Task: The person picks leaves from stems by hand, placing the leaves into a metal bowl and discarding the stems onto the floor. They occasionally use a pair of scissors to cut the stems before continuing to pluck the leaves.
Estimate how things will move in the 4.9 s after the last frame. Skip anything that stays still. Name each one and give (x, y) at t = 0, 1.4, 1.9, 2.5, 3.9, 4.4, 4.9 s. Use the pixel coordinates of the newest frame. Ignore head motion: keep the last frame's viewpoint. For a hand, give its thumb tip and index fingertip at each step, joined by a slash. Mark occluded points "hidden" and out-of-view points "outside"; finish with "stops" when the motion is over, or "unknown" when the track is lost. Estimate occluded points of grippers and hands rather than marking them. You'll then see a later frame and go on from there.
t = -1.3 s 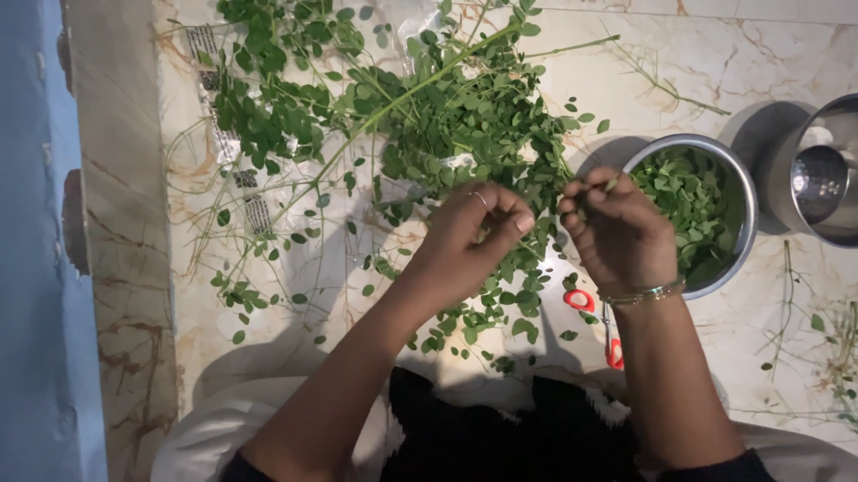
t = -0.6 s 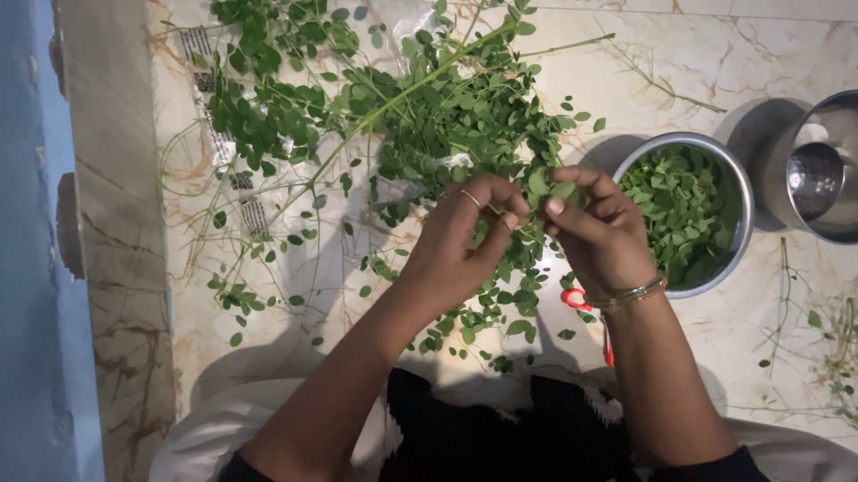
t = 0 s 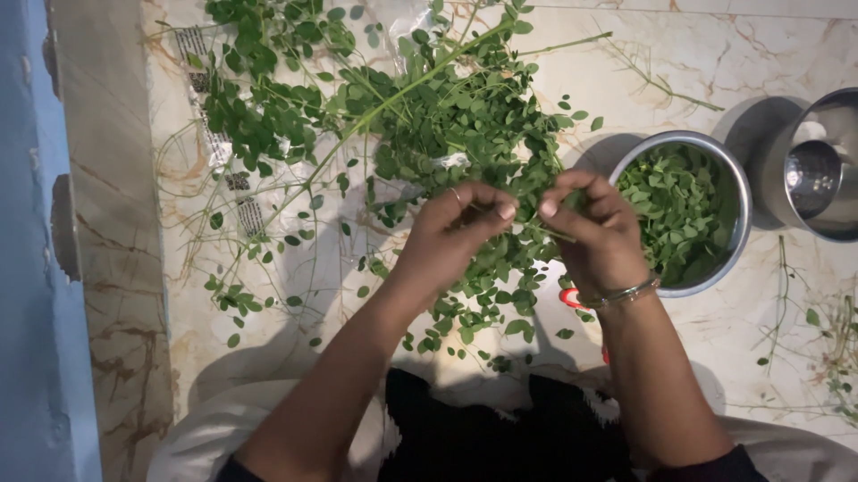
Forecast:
thin branching leafy sprig: (531, 221) (530, 226) (536, 215) (517, 215) (448, 178) (480, 185) (505, 210)
left hand: (510, 214)/(512, 210) (510, 220)/(515, 219) (514, 229)/(520, 226) (507, 214)/(505, 214) (412, 142)/(416, 139) (458, 175)/(464, 168) (487, 197)/(488, 185)
right hand: (549, 212)/(561, 185) (540, 208)/(537, 195) (610, 186)/(590, 175) (651, 184)/(641, 175) (595, 191)/(564, 190) (655, 185)/(669, 173) (514, 226)/(530, 201)

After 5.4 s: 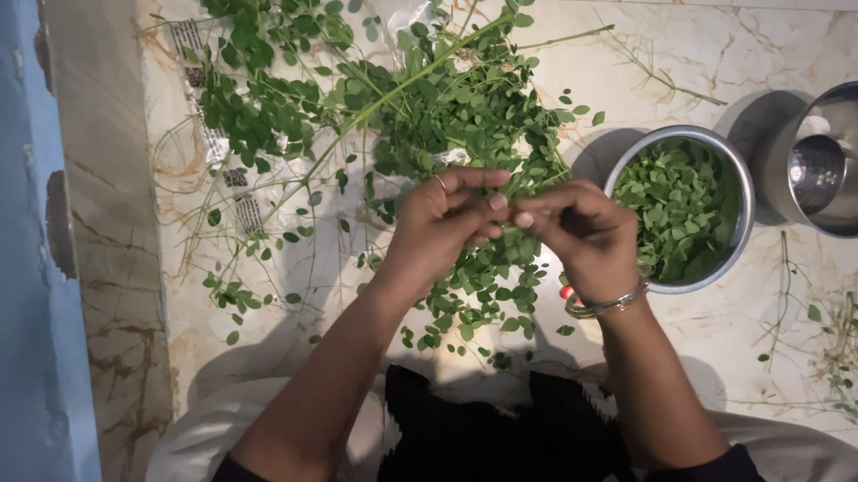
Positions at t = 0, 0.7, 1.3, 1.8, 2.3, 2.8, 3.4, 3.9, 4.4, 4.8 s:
thin branching leafy sprig: (519, 198) (521, 185) (526, 192) (504, 203) (497, 197) (501, 202) (493, 192) (469, 160) (424, 104) (360, 96)
left hand: (497, 202)/(502, 180) (487, 195)/(494, 178) (497, 194)/(501, 179) (488, 185)/(487, 171) (481, 179)/(479, 165) (490, 189)/(491, 174) (468, 175)/(466, 160) (441, 163)/(440, 149) (397, 127)/(399, 118) (323, 115)/(323, 88)
right hand: (526, 221)/(527, 206) (600, 189)/(586, 177) (528, 216)/(529, 202) (537, 228)/(521, 202) (523, 218)/(522, 215) (516, 216)/(518, 214) (544, 195)/(508, 193) (527, 215)/(528, 211) (683, 179)/(678, 180) (662, 295)/(691, 284)

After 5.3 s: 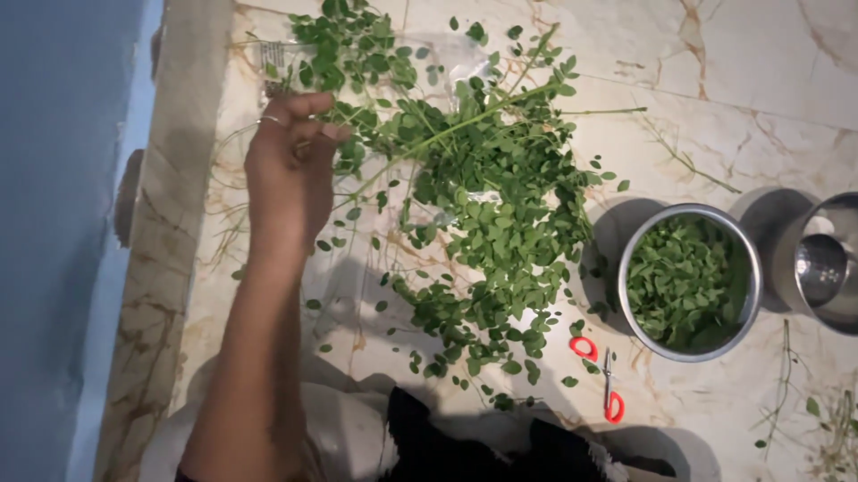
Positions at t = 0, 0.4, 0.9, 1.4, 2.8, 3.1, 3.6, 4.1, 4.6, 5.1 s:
small sprig with pale leaves: hidden hidden hidden hidden (532, 246) (524, 237) (511, 216) (516, 226) (530, 249) (520, 255)
left hand: (319, 131)/(319, 99) (324, 132)/(323, 99) (320, 136)/(334, 114) (420, 170)/(427, 153) (508, 214)/(520, 204) (506, 225)/(511, 195) (500, 218)/(504, 197) (522, 240)/(523, 205) (523, 245)/(523, 221) (519, 249)/(519, 253)
right hand: (574, 391)/(588, 377) (575, 403)/(583, 387) (610, 387)/(615, 366) (573, 278)/(572, 256) (573, 243)/(536, 231) (569, 242)/(526, 220) (541, 256)/(539, 235) (540, 250)/(541, 242) (560, 239)/(561, 239) (601, 229)/(601, 224)

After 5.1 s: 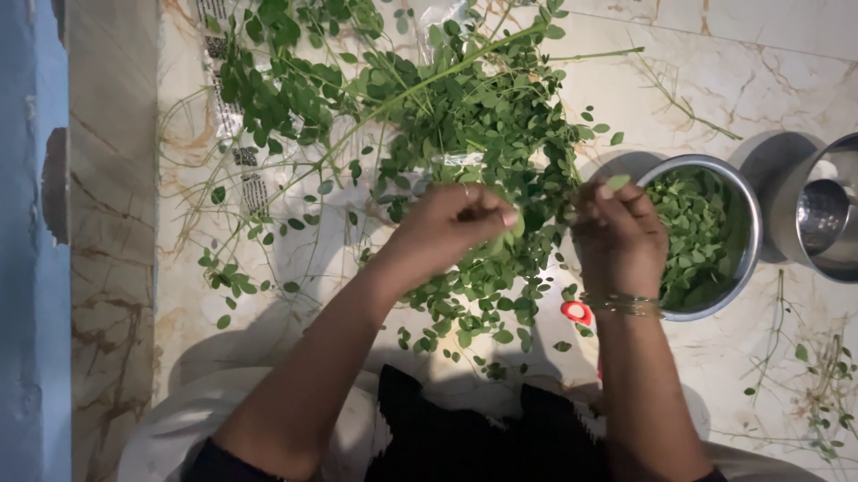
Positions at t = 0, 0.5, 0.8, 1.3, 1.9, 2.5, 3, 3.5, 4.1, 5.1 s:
small sprig with pale leaves: (509, 228) (514, 221) (513, 225) (526, 220) (517, 227) (517, 221) (515, 227) (494, 222) hidden hidden
left hand: (509, 221)/(508, 225) (507, 219)/(506, 219) (506, 225)/(500, 229) (509, 213)/(510, 210) (505, 208)/(508, 202) (499, 217)/(489, 227) (513, 240)/(499, 247) (491, 227)/(475, 237) (359, 188)/(345, 198) (463, 235)/(465, 237)
right hand: (601, 195)/(601, 189) (535, 220)/(531, 205) (528, 221)/(529, 210) (524, 228)/(516, 226) (529, 232)/(516, 225) (565, 213)/(544, 192) (531, 230)/(532, 207) (619, 206)/(609, 197) (657, 223)/(662, 202) (503, 264)/(509, 245)

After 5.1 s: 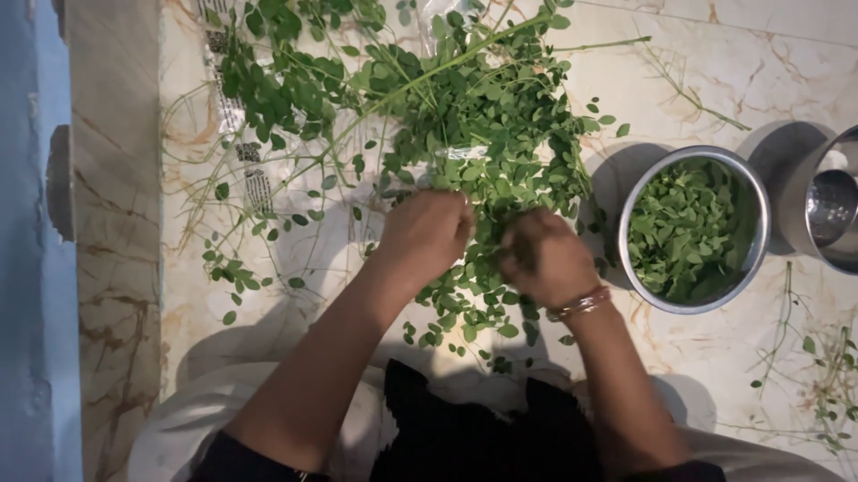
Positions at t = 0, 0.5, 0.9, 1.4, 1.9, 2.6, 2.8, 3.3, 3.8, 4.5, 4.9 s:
long thick green branch: (405, 87) (405, 87) (405, 87) (405, 87) (405, 87) (386, 87) (355, 57) (360, 90) (376, 86) stops
tiny thin twig: hidden (499, 202) (505, 200) (522, 211) hidden hidden hidden hidden hidden hidden hidden
left hand: (463, 230)/(465, 231) (482, 195)/(477, 194) (489, 185)/(470, 188) (508, 211)/(506, 205) (161, 149)/(133, 138) (340, 144)/(338, 131) (272, 113)/(278, 117) (303, 117)/(307, 96) (501, 227)/(489, 225) (501, 227)/(492, 237) (505, 223)/(494, 231)
right hand: (505, 258)/(510, 239) (523, 223)/(525, 203) (527, 213)/(535, 192) (532, 221)/(546, 193) (526, 217)/(537, 203) (530, 227)/(531, 205) (524, 230)/(523, 204) (511, 231)/(505, 207) (527, 231)/(529, 214) (559, 207)/(535, 193) (574, 201)/(568, 190)

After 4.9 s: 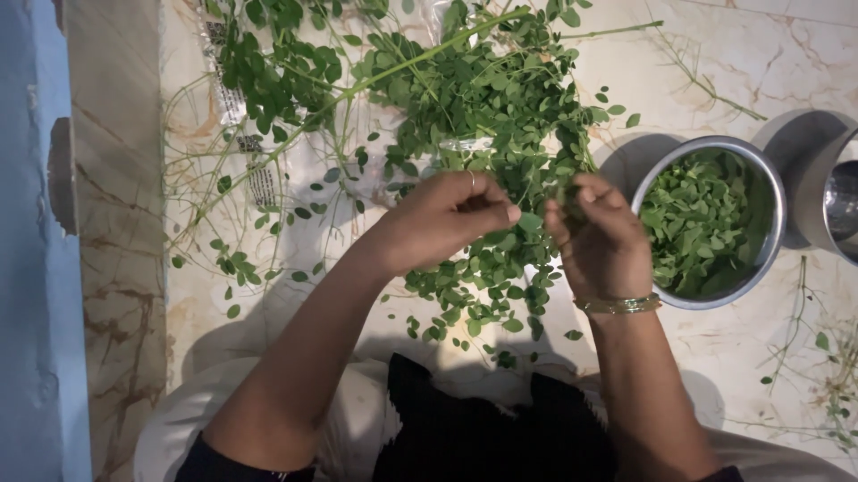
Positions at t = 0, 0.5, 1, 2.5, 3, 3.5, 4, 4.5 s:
small sprig with dark leaves: (530, 218) (527, 204) (499, 202) (480, 171) hidden hidden hidden hidden
left hand: (515, 216)/(503, 224) (512, 205)/(507, 210) (488, 181)/(486, 182) (468, 167)/(463, 169) (368, 175)/(370, 167) (445, 235)/(467, 219) (485, 204)/(490, 198) (248, 220)/(234, 186)
right hand: (587, 195)/(581, 183) (561, 212)/(547, 201) (527, 223)/(520, 219) (587, 208)/(572, 205) (640, 210)/(648, 189) (566, 222)/(572, 209) (575, 229)/(575, 213) (566, 249)/(566, 247)

